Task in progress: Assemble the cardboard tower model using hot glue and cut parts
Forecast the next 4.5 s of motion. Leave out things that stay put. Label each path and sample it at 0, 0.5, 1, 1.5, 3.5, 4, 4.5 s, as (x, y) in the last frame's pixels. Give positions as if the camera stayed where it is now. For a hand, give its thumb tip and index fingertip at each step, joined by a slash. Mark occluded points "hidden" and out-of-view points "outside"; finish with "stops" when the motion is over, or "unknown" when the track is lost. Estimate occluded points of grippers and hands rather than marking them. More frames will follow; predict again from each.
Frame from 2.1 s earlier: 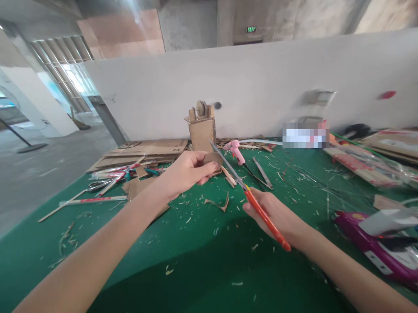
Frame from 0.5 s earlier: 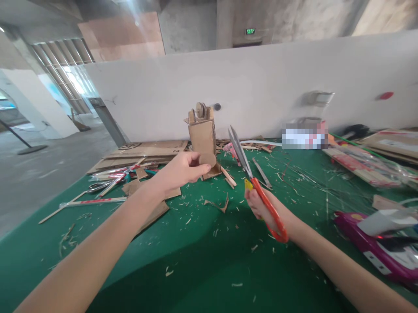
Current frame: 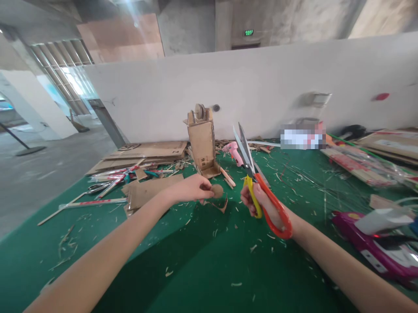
scissors with red and yellow handles: (257, 183) (262, 181) (253, 185) (248, 188) (247, 200) stops
small cardboard disc: (217, 190) (220, 204) (213, 205) stops
curved cardboard offcut: (222, 208) (222, 208) (160, 180) hidden hidden hidden hidden
left hand: (216, 194)/(210, 198) (220, 209)/(217, 201) (178, 178)/(176, 182) unknown
right hand: (252, 185)/(246, 198) (255, 177)/(248, 194) (243, 191)/(257, 201) (239, 197)/(255, 203) (248, 201)/(254, 203) stops

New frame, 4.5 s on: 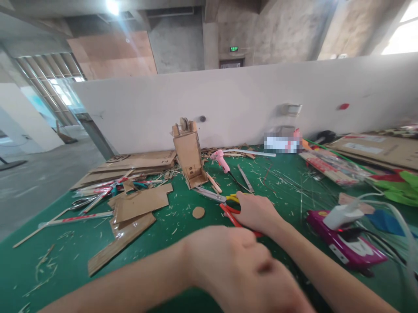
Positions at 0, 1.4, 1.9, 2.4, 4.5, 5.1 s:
wooden stick: (108, 191) (141, 179) (146, 185) (133, 188) (121, 206) hidden
notched flat cardboard sheet: (142, 203) (142, 203) (128, 204) (120, 208) (127, 209) (125, 208)
left hand: (256, 292)/(249, 292) (163, 161)/(165, 159) (144, 204)/(151, 183) (154, 184)/(155, 179) (131, 220)/(129, 199) unknown

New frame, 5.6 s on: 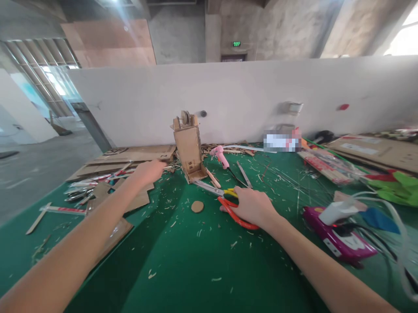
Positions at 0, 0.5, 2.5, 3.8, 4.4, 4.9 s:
wooden stick: hidden hidden (135, 158) (193, 173) (191, 172) (190, 173)
right hand: (220, 205)/(237, 201) (218, 208)/(234, 203) (226, 197)/(229, 194) (210, 166)/(212, 167) (207, 170)/(205, 167) (207, 172)/(204, 167)

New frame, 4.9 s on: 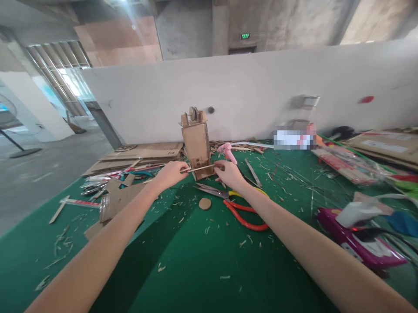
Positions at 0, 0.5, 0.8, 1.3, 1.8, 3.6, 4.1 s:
wooden stick: (197, 170) (177, 167) (162, 158) (149, 157) (186, 173) hidden (174, 190)
left hand: (188, 174)/(189, 173) (167, 169)/(165, 169) (153, 161)/(150, 160) (155, 134)/(160, 139) (196, 149)/(192, 151) unknown
right hand: (215, 169)/(212, 164) (215, 166)/(214, 161) (216, 165)/(214, 162) (204, 181)/(203, 179) (186, 186)/(186, 183) (212, 174)/(211, 161) (214, 178)/(211, 169)

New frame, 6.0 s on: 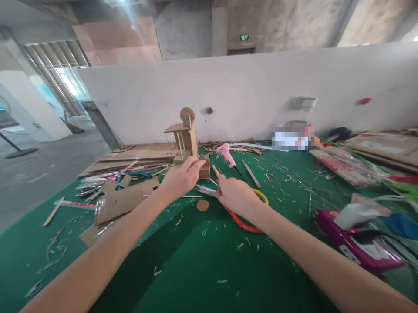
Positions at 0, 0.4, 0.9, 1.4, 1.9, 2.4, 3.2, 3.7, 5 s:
left hand: (197, 171)/(202, 158) (199, 175)/(203, 173) (203, 172)/(204, 173) (204, 172)/(204, 173) (203, 173)/(204, 173) (204, 172)/(205, 173) (204, 172)/(206, 171) (205, 172)/(208, 173) (202, 175)/(206, 176)
right hand: (221, 188)/(221, 185) (210, 187)/(207, 186) (207, 187)/(205, 186) (206, 186)/(204, 185) (204, 187)/(204, 187) (204, 186)/(203, 186) (205, 185)/(202, 184) (205, 184)/(203, 185) (204, 181)/(202, 181)

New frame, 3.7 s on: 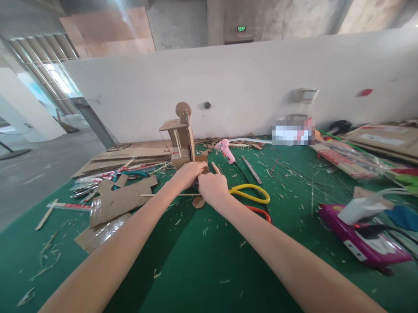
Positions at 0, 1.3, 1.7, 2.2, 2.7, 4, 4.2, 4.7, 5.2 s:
scissors with red and yellow handles: (237, 196) (237, 196) (237, 196) (237, 196) (231, 198) (268, 178) (278, 177) (283, 181) (283, 181)
short thin wooden skewer: hidden hidden hidden (205, 175) (198, 180) (186, 187) (186, 186) (185, 187) (179, 188)
left hand: (204, 169)/(207, 170) (200, 173)/(206, 173) (200, 173)/(206, 173) (202, 169)/(205, 170) (198, 169)/(202, 169) (191, 175)/(194, 179) (192, 175)/(195, 179) (191, 175)/(195, 180) (186, 176)/(192, 179)
right hand: (204, 182)/(203, 183) (203, 179)/(202, 179) (204, 178)/(201, 179) (214, 178)/(216, 172) (255, 209)/(249, 208) (268, 172)/(274, 176) (251, 171)/(255, 173) (250, 158)/(254, 167) (255, 169)/(256, 159)

